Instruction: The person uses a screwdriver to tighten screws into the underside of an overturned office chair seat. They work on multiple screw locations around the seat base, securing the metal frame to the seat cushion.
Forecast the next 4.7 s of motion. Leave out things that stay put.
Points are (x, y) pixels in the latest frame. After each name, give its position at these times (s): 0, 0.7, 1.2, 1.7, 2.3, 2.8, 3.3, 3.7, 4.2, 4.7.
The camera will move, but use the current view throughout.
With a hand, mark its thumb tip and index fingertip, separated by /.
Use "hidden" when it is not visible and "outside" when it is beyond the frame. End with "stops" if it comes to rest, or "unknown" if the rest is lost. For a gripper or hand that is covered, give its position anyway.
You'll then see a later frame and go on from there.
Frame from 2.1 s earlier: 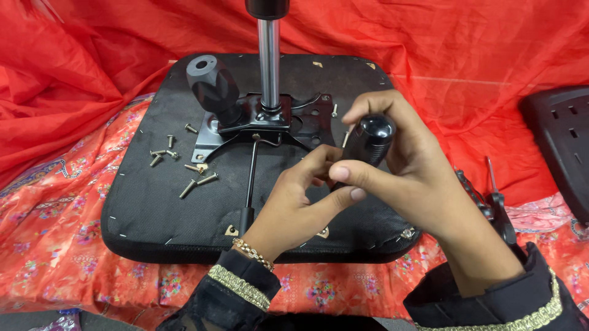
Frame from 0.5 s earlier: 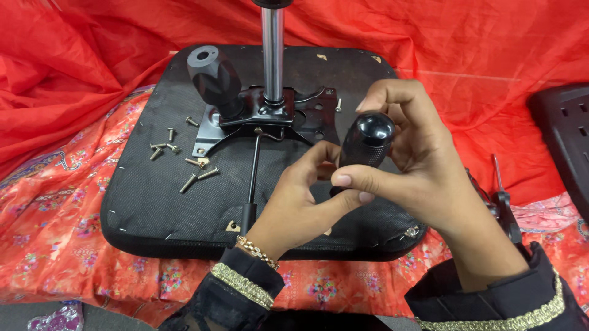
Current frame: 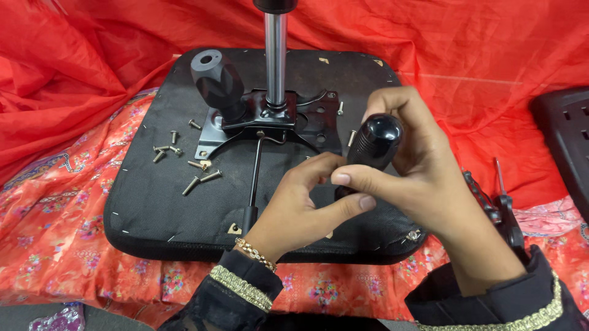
left hand: (370, 204)/(361, 179) (363, 200)/(357, 185) (364, 203)/(355, 171) (364, 204)/(360, 172) (368, 201)/(359, 184) (368, 201)/(358, 172) (364, 199)/(354, 171) (355, 183)/(357, 165) (362, 187)/(360, 166) (368, 196)/(364, 172)
right hand: (338, 172)/(363, 120) (339, 170)/(362, 128) (338, 162)/(356, 124) (337, 167)/(361, 124) (335, 169)/(360, 128) (348, 164)/(366, 114) (353, 169)/(365, 121) (372, 159)/(362, 115) (350, 159)/(362, 119) (336, 169)/(358, 121)

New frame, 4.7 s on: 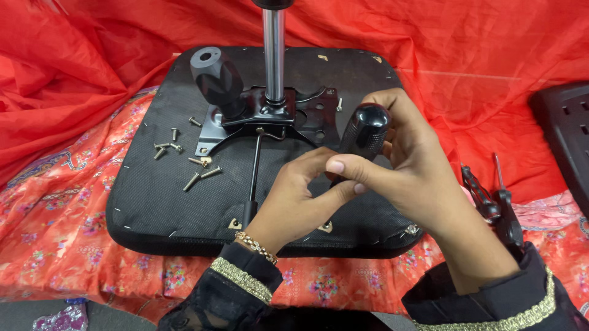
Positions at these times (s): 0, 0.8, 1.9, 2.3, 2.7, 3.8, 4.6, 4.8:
black-handled screwdriver: (357, 147) (358, 147) (360, 147) (370, 155) (360, 152) (360, 148) (374, 155) (367, 154)
left hand: (365, 189)/(361, 166) (356, 184)/(358, 162) (360, 184)/(349, 152) (361, 195)/(354, 178) (368, 195)/(355, 156) (362, 183)/(359, 165) (370, 196)/(356, 176) (363, 191)/(358, 175)
right hand: (333, 163)/(355, 115) (360, 163)/(359, 104) (364, 154)/(352, 106) (337, 159)/(364, 121) (353, 160)/(358, 119) (364, 156)/(357, 111) (348, 146)/(361, 125) (380, 137)/(363, 102)

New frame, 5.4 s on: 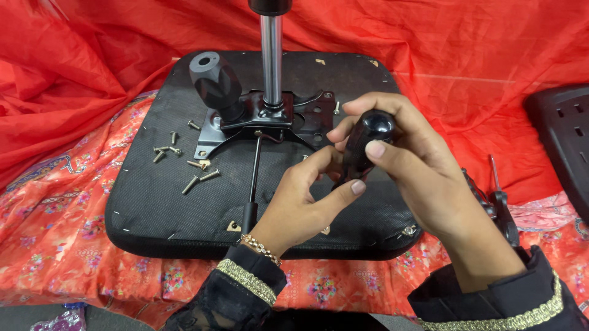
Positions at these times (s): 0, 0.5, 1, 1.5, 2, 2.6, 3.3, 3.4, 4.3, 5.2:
black-handled screwdriver: (362, 152) (368, 153) (374, 155) (362, 154) (366, 150) (366, 153) (357, 153) (360, 154) (351, 156) (350, 157)
left hand: (363, 188)/(358, 165) (367, 184)/(360, 162) (368, 191)/(362, 173) (369, 192)/(361, 171) (353, 172)/(363, 160) (351, 171)/(363, 165) (343, 167)/(360, 163) (349, 173)/(362, 160) (336, 161)/(362, 176) (336, 166)/(357, 165)
right hand: (373, 151)/(358, 112) (384, 143)/(368, 97) (350, 144)/(360, 124) (356, 147)/(366, 112) (374, 137)/(360, 102) (373, 145)/(357, 107) (364, 146)/(352, 112) (355, 152)/(358, 115) (377, 140)/(351, 99) (357, 158)/(357, 120)

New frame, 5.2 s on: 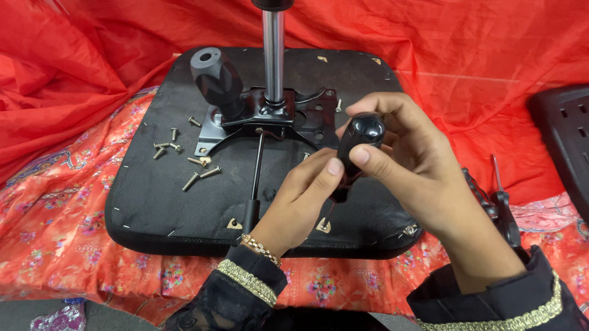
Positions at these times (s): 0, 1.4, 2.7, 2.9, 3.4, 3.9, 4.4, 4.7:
black-handled screwdriver: (352, 154) (358, 155) (345, 154) (344, 153) (337, 158) (340, 159) (338, 162) (335, 158)
left hand: (338, 164)/(359, 163) (367, 204)/(362, 184) (369, 172)/(342, 125) (361, 164)/(332, 132) (360, 183)/(343, 143) (367, 198)/(325, 140) (330, 225)/(328, 212) (331, 226)/(316, 224)
right hand: (360, 156)/(360, 118) (345, 151)/(377, 106) (359, 137)/(347, 106) (348, 140)/(350, 104) (337, 156)/(361, 118) (341, 159)/(327, 116) (349, 158)/(323, 119) (341, 150)/(322, 109)

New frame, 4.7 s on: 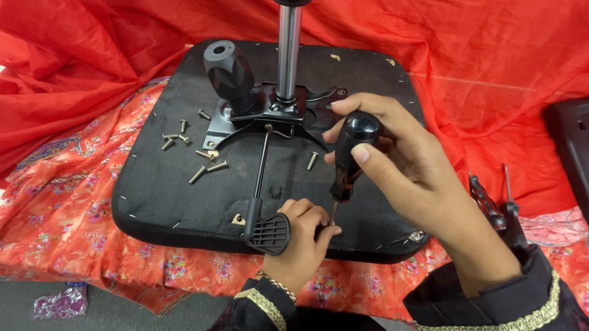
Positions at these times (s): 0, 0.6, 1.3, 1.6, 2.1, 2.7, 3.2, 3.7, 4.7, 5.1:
black-handled screwdriver: (350, 158) (356, 157) (381, 160) (390, 166) (398, 158) (396, 148) (386, 146) (377, 142) (359, 148) (351, 153)
silver screw: (312, 161) (312, 161) (312, 161) (312, 161) (312, 161) (261, 162) (242, 159) (218, 134) (254, 207) (252, 207)
left hand: (338, 227)/(323, 224) (338, 227)/(326, 229) (335, 228)/(325, 226) (322, 227)/(323, 227) (283, 188)/(280, 159) (256, 171)/(251, 151) (246, 166)/(245, 161) (242, 147)/(242, 127) (272, 215)/(269, 206) (271, 216)/(267, 207)
right hand: (356, 151)/(339, 107) (356, 148)/(353, 107) (354, 153)/(387, 123) (383, 149)/(399, 130) (410, 135)/(426, 124) (427, 118)/(428, 115) (421, 115)/(424, 113) (424, 108)/(418, 119) (385, 115)/(393, 119) (365, 126)/(380, 121)

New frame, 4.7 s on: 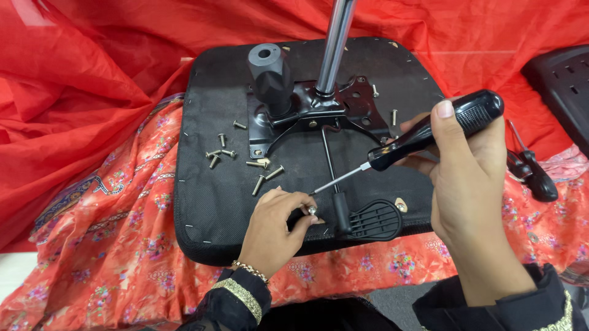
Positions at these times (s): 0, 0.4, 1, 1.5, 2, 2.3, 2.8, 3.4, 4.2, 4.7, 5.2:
black-handled screwdriver: (414, 141) (410, 147) (400, 152) (396, 156) (370, 142) (364, 141) (360, 141) (360, 152) (354, 141) (363, 143) (354, 138)
silver screw: (312, 211) (311, 212) (314, 210) (322, 213) (326, 217) stops
left hand: (313, 217)/(311, 208) (313, 218)/(309, 209) (319, 217)/(314, 208) (323, 220)/(319, 209) (326, 225)/(328, 209) (332, 226)/(326, 214) (332, 230)/(336, 213) (320, 221)/(327, 210) (327, 218)/(328, 211) (333, 222)/(319, 218) (323, 224)/(330, 220)
right hand: (445, 104)/(449, 108) (428, 118)/(439, 111) (410, 128)/(426, 112) (400, 137)/(421, 108) (368, 134)/(379, 53) (361, 149)/(388, 69) (352, 152)/(375, 75) (329, 165)/(349, 100) (360, 147)/(360, 71) (380, 146)/(369, 83) (362, 150)/(359, 71)

